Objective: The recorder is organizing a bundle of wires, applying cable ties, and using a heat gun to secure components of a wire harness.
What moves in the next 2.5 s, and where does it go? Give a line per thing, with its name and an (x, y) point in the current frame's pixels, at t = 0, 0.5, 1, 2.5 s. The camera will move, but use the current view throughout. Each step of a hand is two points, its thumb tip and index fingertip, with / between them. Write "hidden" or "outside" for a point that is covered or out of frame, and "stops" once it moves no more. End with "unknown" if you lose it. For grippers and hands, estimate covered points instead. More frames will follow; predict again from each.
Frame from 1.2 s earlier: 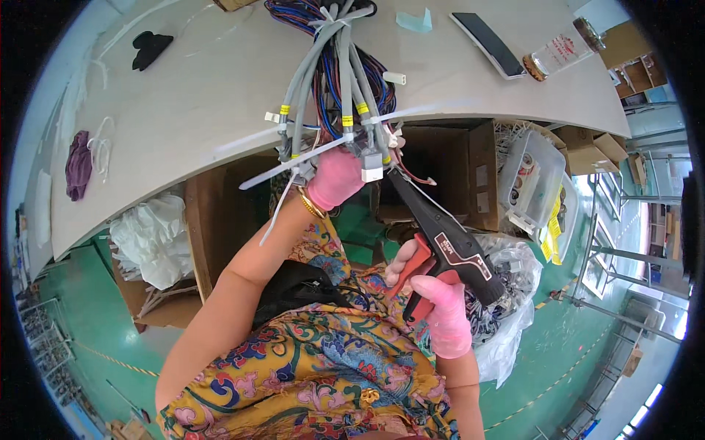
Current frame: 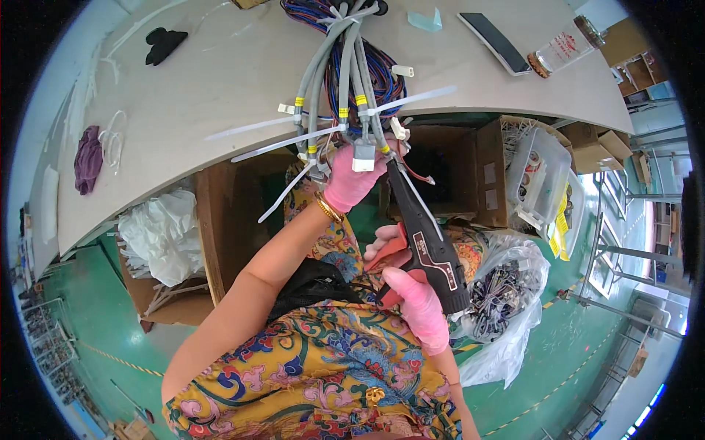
black and red cable tie gun: (430, 247) (436, 239) (441, 238) (454, 284)
left hand: (390, 159)/(397, 146) (386, 154)/(397, 148) (392, 156)/(403, 151) (351, 138)/(385, 154)
right hand: (388, 271)/(389, 245) (403, 271)/(398, 238) (405, 269)/(401, 259) (416, 307)/(433, 272)

